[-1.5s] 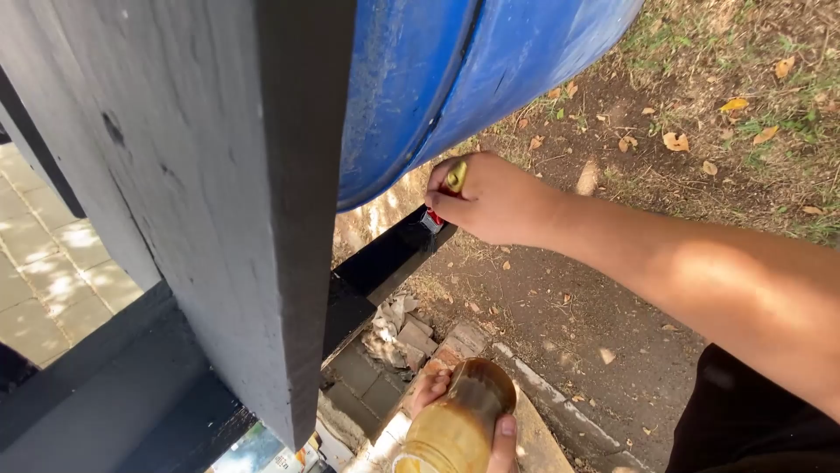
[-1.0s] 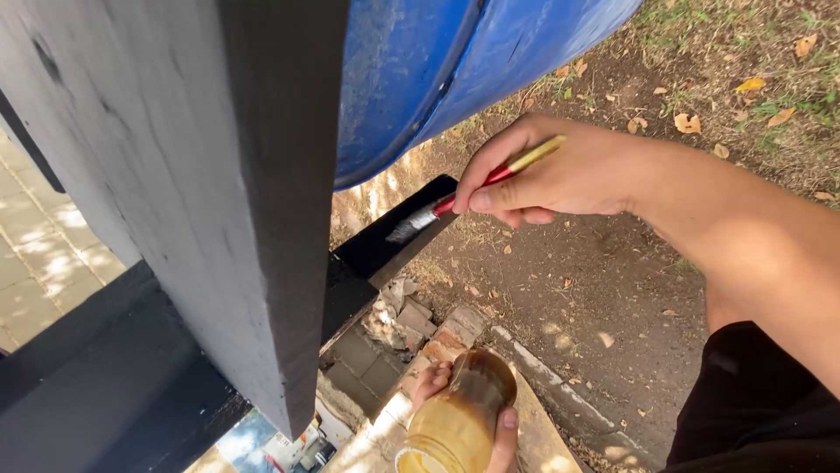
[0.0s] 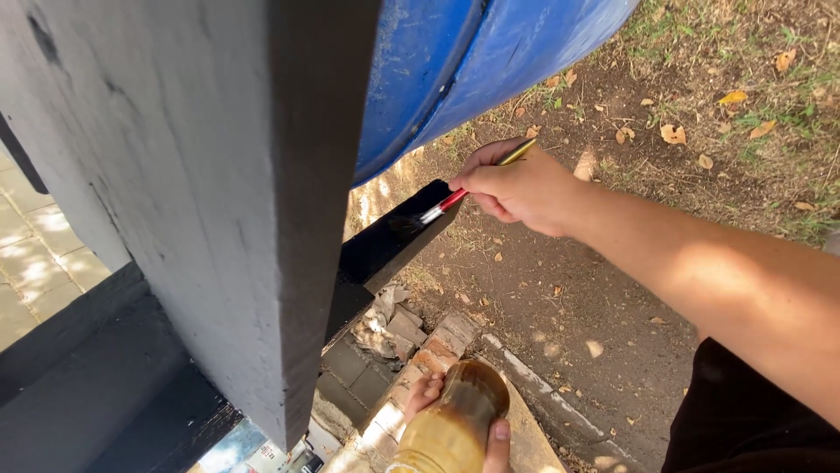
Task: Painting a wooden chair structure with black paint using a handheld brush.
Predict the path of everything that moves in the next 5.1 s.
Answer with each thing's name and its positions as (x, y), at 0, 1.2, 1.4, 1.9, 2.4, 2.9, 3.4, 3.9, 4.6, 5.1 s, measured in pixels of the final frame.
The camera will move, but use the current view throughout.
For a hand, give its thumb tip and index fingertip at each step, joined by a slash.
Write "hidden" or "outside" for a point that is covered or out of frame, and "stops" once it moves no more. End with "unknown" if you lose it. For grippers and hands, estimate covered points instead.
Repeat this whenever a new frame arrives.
red and gold paintbrush: (466, 188) (503, 157) (497, 190) (490, 180) (494, 165) (497, 156) (487, 173) (502, 182) (429, 194) (449, 206)
glass jar of amber liquid: (453, 423) (458, 420) (456, 419) (448, 423) (453, 416) (455, 418) (453, 421) (454, 422) (449, 433) (454, 441)
left hand: (504, 421)/(426, 385) (504, 424)/(432, 386) (500, 424)/(424, 384) (499, 419)/(423, 382) (503, 420)/(426, 383) (507, 421)/(430, 383) (503, 421)/(426, 381) (500, 427)/(426, 384) (503, 438)/(421, 388) (505, 444)/(428, 396)
right hand: (458, 180)/(449, 194) (494, 162)/(483, 164) (486, 193)/(477, 203) (488, 184)/(475, 192) (479, 150)/(485, 167) (482, 135)/(485, 155) (473, 182)/(468, 185) (498, 196)/(486, 201) (426, 183)/(412, 201) (450, 222)/(429, 219)

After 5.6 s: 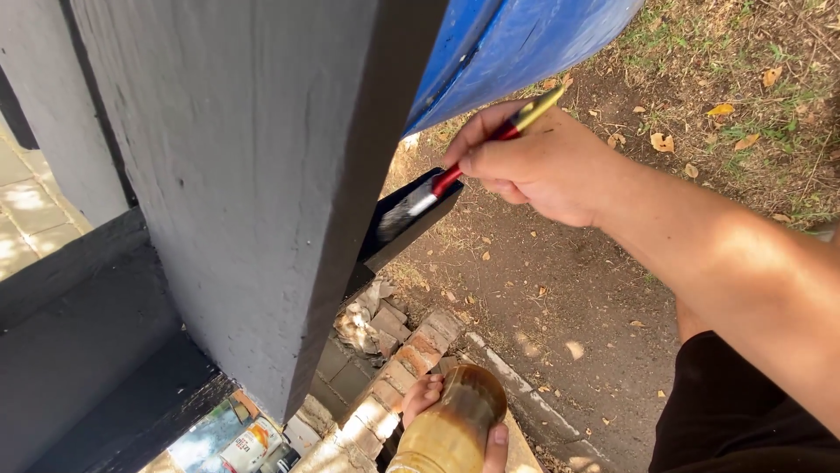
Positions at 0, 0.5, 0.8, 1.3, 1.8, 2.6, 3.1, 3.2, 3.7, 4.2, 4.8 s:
red and gold paintbrush: (466, 164) (460, 164) (490, 140) (454, 167) (423, 179) (720, 231) hidden hidden hidden hidden hidden
glass jar of amber liquid: (450, 426) (447, 415) (446, 413) (448, 414) (449, 411) outside outside outside outside outside outside
left hand: (500, 428)/(430, 387) (498, 412)/(430, 377) (494, 420)/(415, 375) (494, 421)/(423, 379) (497, 418)/(413, 369) (536, 457)/(436, 413) outside outside outside outside outside
right hand: (464, 173)/(451, 174) (448, 158)/(456, 168) (485, 130)/(485, 146) (450, 172)/(436, 179) (412, 180)/(402, 189) (703, 231)/(677, 226) unknown

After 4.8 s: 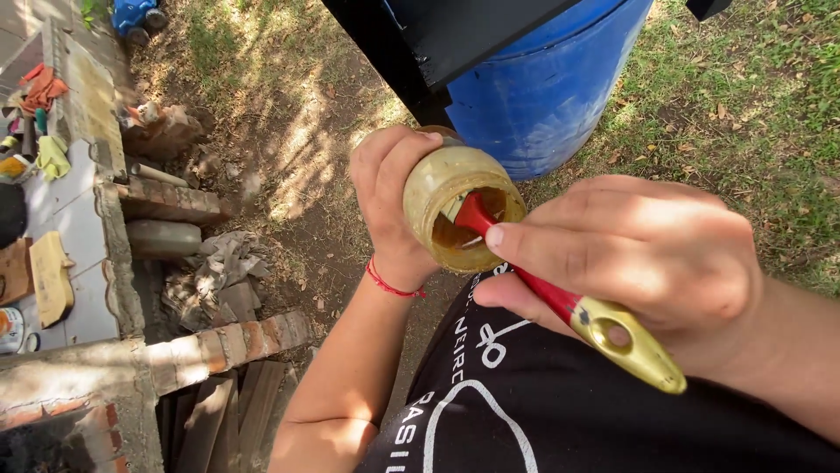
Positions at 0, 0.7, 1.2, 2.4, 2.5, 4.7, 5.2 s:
red and gold paintbrush: (525, 269) (650, 117) (651, 96) (497, 74) (497, 74) (511, 50) (486, 68)
glass jar of amber liquid: (459, 202) (481, 168) (505, 146) (419, 222) (418, 221) (416, 194) (422, 191)
left hand: (467, 189)/(437, 145) (517, 169)/(469, 124) (531, 150)/(501, 122) (443, 236)/(406, 199) (442, 235)/(405, 198) (442, 207)/(400, 181) (447, 204)/(402, 176)
right hand: (469, 296)/(499, 248) (688, 82)/(650, 112) (684, 40)/(675, 106) (491, 67)/(497, 74) (488, 69)/(494, 75) (502, 46)/(501, 58) (484, 58)/(484, 66)

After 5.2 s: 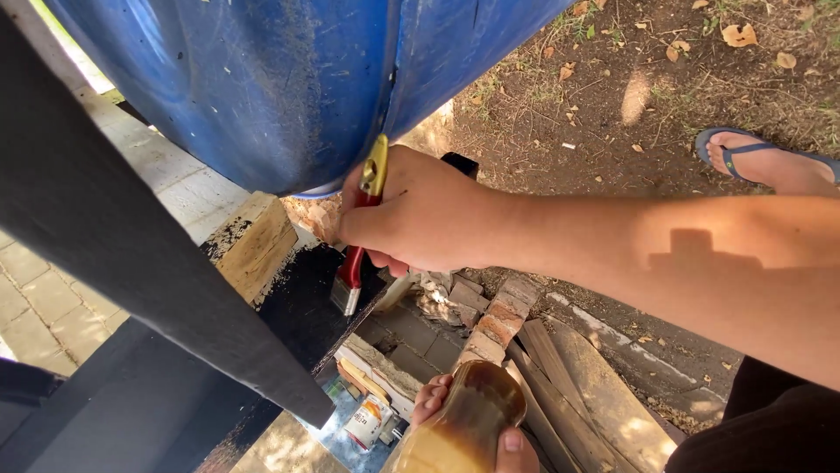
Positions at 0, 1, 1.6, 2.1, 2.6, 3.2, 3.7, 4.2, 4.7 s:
red and gold paintbrush: (360, 230) (422, 177) (348, 222) (361, 192) (385, 204) (465, 202) (717, 271) (665, 311) (628, 336)
glass jar of amber liquid: (462, 423) (471, 428) (472, 433) (477, 432) (472, 435) (474, 449) outside outside outside
left hand: (504, 428)/(431, 396) (516, 434)/(451, 396) (518, 440)/(445, 401) (516, 431)/(443, 394) (510, 436)/(433, 395) (539, 470)/(531, 446) outside/(435, 472) outside/(437, 461) outside
right hand: (342, 219)/(353, 246) (400, 186)/(404, 216) (331, 216)/(361, 242) (338, 191)/(350, 212) (378, 203)/(371, 216) (460, 200)/(459, 219) (713, 300)/(686, 273) (686, 338)/(649, 312) (661, 368)/(614, 331)

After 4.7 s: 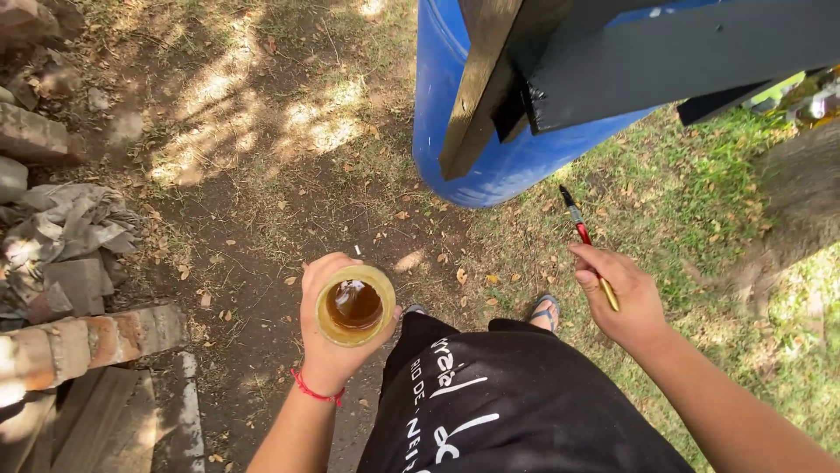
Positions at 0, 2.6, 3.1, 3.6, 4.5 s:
red and gold paintbrush: (587, 246) hidden outside outside outside
glass jar of amber liquid: (356, 304) (788, 222) outside outside (814, 85)
left hand: (399, 308)/(357, 269) (776, 194)/(731, 129) outside outside outside/(815, 27)

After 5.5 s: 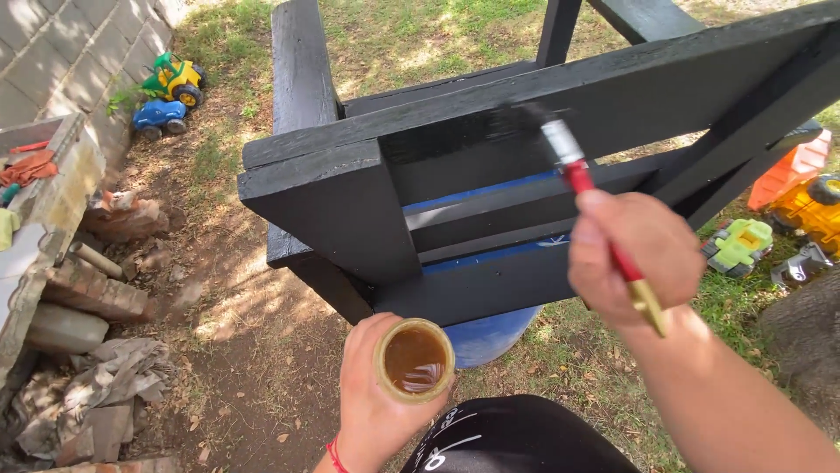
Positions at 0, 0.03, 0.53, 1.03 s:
red and gold paintbrush: (591, 204) (614, 201) (514, 241) (736, 207)
glass jar of amber liquid: (413, 360) (412, 359) (380, 385) (344, 394)
left hand: (452, 375)/(415, 330) (451, 375)/(413, 331) (425, 400)/(380, 344) (391, 416)/(358, 363)
right hand: (601, 217)/(594, 201) (622, 216)/(616, 198) (511, 264)/(500, 250) (726, 220)/(736, 194)

